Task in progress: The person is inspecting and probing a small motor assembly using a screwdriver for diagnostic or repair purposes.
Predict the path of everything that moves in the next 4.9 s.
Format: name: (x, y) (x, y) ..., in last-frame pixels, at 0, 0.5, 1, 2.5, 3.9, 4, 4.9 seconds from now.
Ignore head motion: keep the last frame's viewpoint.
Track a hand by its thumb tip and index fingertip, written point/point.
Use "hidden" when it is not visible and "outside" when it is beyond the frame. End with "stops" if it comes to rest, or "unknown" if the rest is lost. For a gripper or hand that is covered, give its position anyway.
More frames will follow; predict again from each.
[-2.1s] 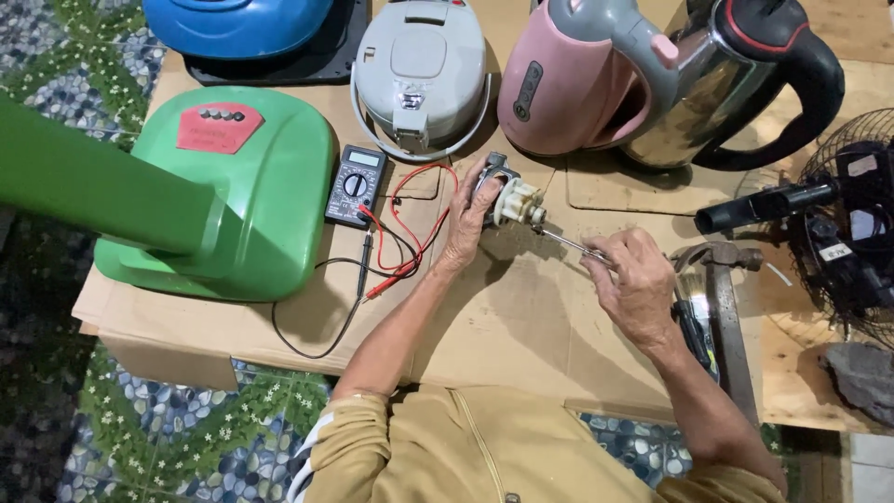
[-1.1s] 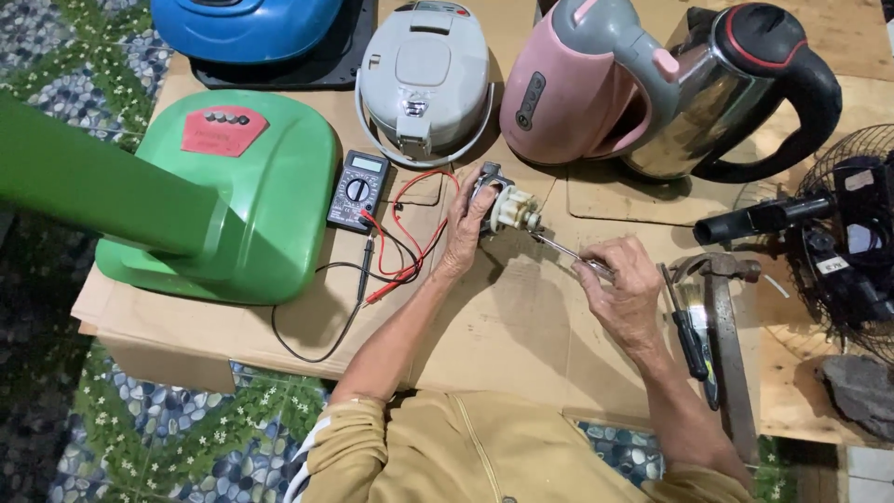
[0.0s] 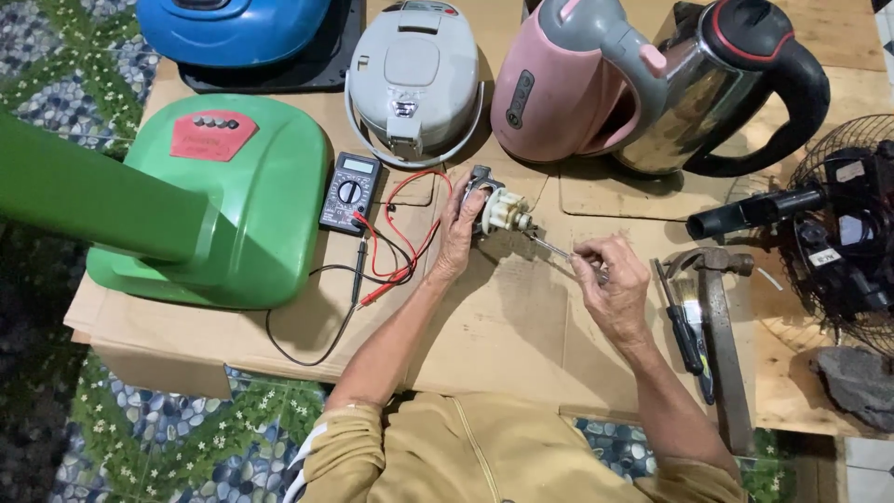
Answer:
small motor assembly with white plastic gearbox: (496, 208) (495, 208) (491, 205) (497, 204) (473, 190) (472, 192) (452, 207)
clear-handled tester screwdriver: (570, 257) (568, 256) (567, 255) (525, 274) (527, 272) (527, 274) (556, 219)
left hand: (478, 192)/(472, 168) (476, 193)/(470, 169) (470, 192)/(467, 168) (474, 194)/(464, 167) (444, 181)/(445, 155) (449, 181)/(456, 158) (413, 192)/(448, 170)
right hand: (574, 253)/(578, 248) (568, 260)/(570, 252) (568, 263)/(571, 253) (520, 229)/(531, 228) (540, 282)/(547, 258) (549, 284)/(552, 268) (576, 233)/(586, 214)

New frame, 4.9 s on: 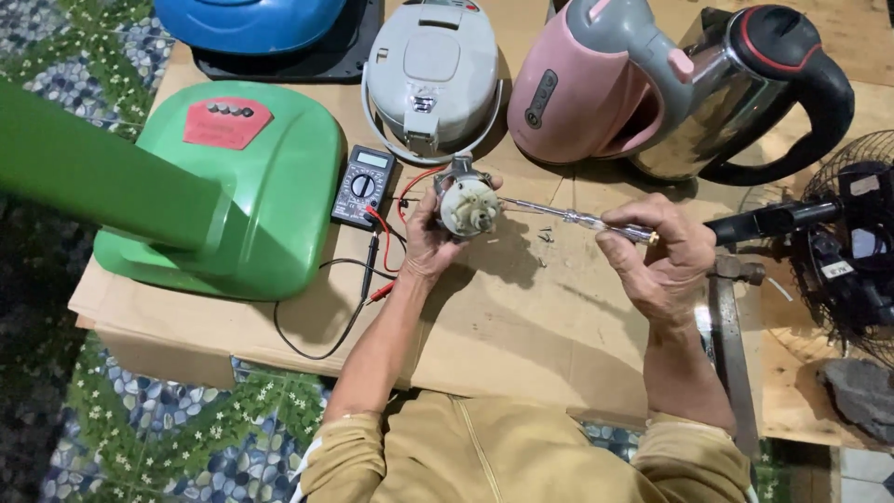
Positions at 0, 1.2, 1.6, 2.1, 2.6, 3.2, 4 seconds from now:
small motor assembly with white plastic gearbox: (467, 204) (473, 214) (474, 217) (473, 217) (478, 223) (468, 204) (477, 208)
clear-handled tester screwdriver: (581, 219) (569, 230) (561, 232) (559, 234) (560, 236) (555, 233) (530, 237)
left hand: (429, 188)/(464, 167) (434, 189)/(489, 180) (437, 187)/(492, 178) (437, 187)/(490, 177) (442, 193)/(483, 176) (428, 183)/(475, 179) (434, 185)/(494, 189)
right hand: (597, 234)/(608, 215) (570, 240)/(574, 227) (559, 243)/(558, 232) (556, 243)/(554, 234) (560, 245)/(560, 233) (560, 246)/(558, 235) (532, 244)/(526, 235)

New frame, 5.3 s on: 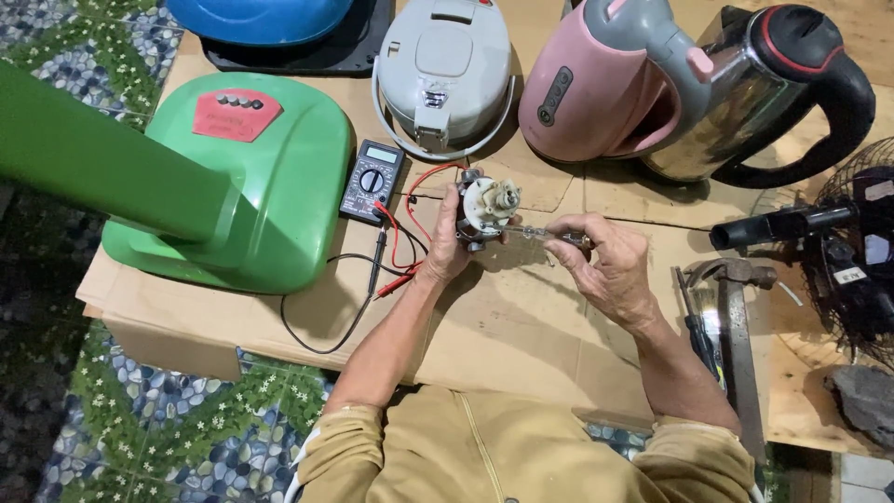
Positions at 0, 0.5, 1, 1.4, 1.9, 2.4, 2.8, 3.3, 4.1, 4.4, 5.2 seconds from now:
small motor assembly with white plastic gearbox: (486, 207) (488, 210) (481, 202) (482, 200) (487, 209) (489, 208) (487, 206) (487, 207) (487, 204) (472, 213) (482, 271)
clear-handled tester screwdriver: (543, 233) (544, 237) (529, 247) (525, 244) (523, 247) (530, 244) (534, 241) (531, 244) (531, 244) (541, 244) (503, 256)
left hand: (445, 180)/(495, 177) (460, 188)/(493, 182) (454, 184)/(469, 152) (459, 182)/(470, 150) (470, 178)/(488, 187) (473, 182)/(484, 183) (466, 178)/(478, 179) (463, 174)/(477, 176) (461, 172)/(475, 177) (445, 181)/(470, 191) (464, 226)/(506, 244)
right hand: (545, 239)/(550, 226) (549, 237)/(549, 230) (537, 256)/(533, 256) (536, 254)/(534, 251) (544, 257)/(543, 251) (540, 255)/(550, 248) (539, 246)/(546, 240) (535, 253)/(549, 253) (538, 254)/(537, 247) (555, 251)/(548, 240) (498, 287)/(500, 244)

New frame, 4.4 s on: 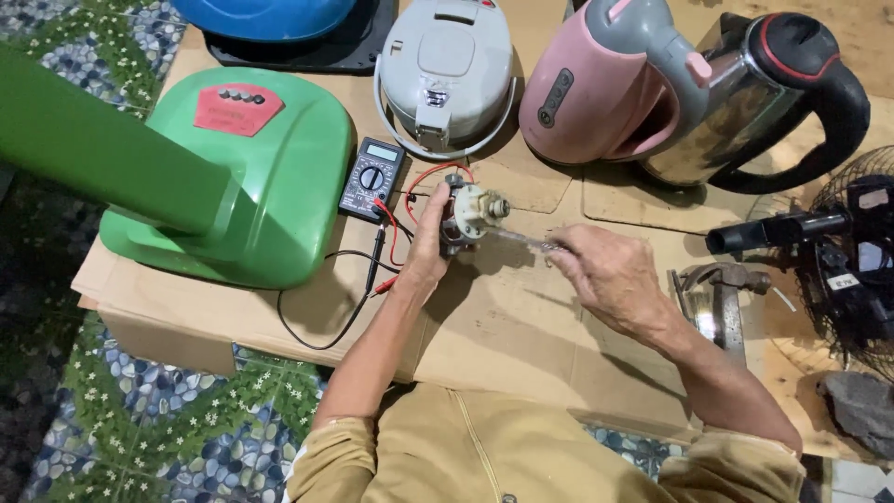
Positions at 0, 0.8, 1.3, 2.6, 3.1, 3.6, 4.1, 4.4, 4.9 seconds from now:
small motor assembly with white plastic gearbox: (471, 212) (480, 271) (498, 218) (472, 215) (474, 221) (476, 224) (484, 230) stops
clear-handled tester screwdriver: (539, 245) (501, 256) (542, 191) (537, 225) (520, 231) (524, 233) (527, 231) (520, 233) (528, 234)
left hand: (445, 180)/(470, 191) (463, 225)/(505, 244) (493, 255)/(490, 248) (435, 188)/(490, 182) (441, 192)/(493, 190) (444, 196)/(494, 193) (464, 202)/(502, 201) (465, 196)/(499, 191) (475, 203)/(495, 193)
right hand: (553, 251)/(546, 240) (495, 286)/(498, 243) (495, 224)/(521, 195) (549, 231)/(542, 221) (531, 235)/(527, 232) (529, 239)/(531, 235) (540, 240)/(539, 233) (536, 247)/(534, 242) (531, 242)/(534, 233)

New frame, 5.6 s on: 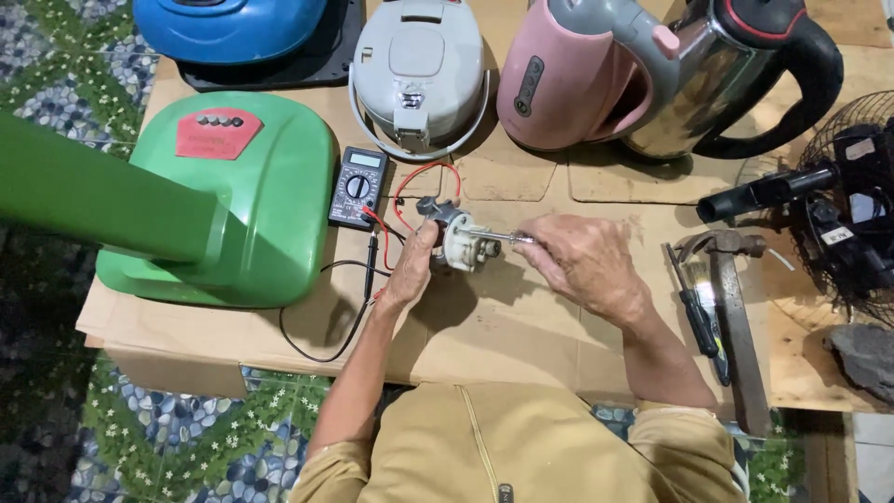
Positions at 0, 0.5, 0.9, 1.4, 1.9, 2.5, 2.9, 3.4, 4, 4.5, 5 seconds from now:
small motor assembly with white plastic gearbox: (458, 239) (438, 269) (429, 254) (461, 225) (452, 207) (453, 200) (453, 201) (455, 211) (464, 218) (466, 221) (473, 226)
clear-handled tester screwdriver: (511, 238) (504, 245) (556, 196) (517, 236) (501, 246) (503, 243) (524, 241) (549, 247) (548, 249) (545, 252) (552, 248)
left hand: (435, 215)/(467, 212) (406, 245)/(452, 240) (387, 236)/(458, 221) (419, 199)/(489, 191) (411, 187)/(477, 178) (411, 182)/(469, 171) (412, 183)/(474, 172) (419, 186)/(481, 182) (429, 194)/(489, 187) (434, 194)/(488, 186) (452, 204)/(494, 186)
right hand: (520, 240)/(520, 238) (509, 247)/(503, 245) (562, 207)/(565, 192) (518, 245)/(530, 240) (506, 268)/(511, 259) (504, 276)/(508, 249) (532, 257)/(531, 238) (549, 258)/(557, 243) (543, 254)/(551, 241) (539, 256)/(546, 246) (555, 251)/(555, 244)

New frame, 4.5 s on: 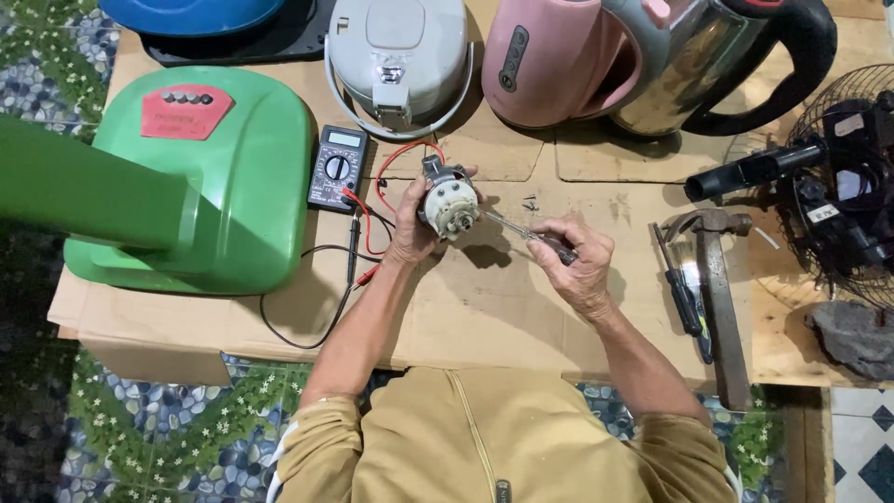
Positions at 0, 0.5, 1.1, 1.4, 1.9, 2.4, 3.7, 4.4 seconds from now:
clear-handled tester screwdriver: (531, 233) (538, 230) (539, 232) (541, 229) (514, 227) (523, 212) (498, 208) (500, 203)
left hand: (417, 175)/(473, 166) (434, 184)/(479, 165) (431, 181)/(470, 167) (411, 172)/(480, 175) (413, 169)/(475, 172) (411, 167)/(469, 168) (424, 172)/(465, 171) (430, 173)/(470, 176)
right hand: (525, 238)/(532, 227) (541, 232)/(542, 225) (543, 239)/(546, 227) (543, 235)/(550, 223) (518, 230)/(511, 220) (508, 221)/(503, 211) (483, 213)/(483, 203) (480, 209)/(484, 193)

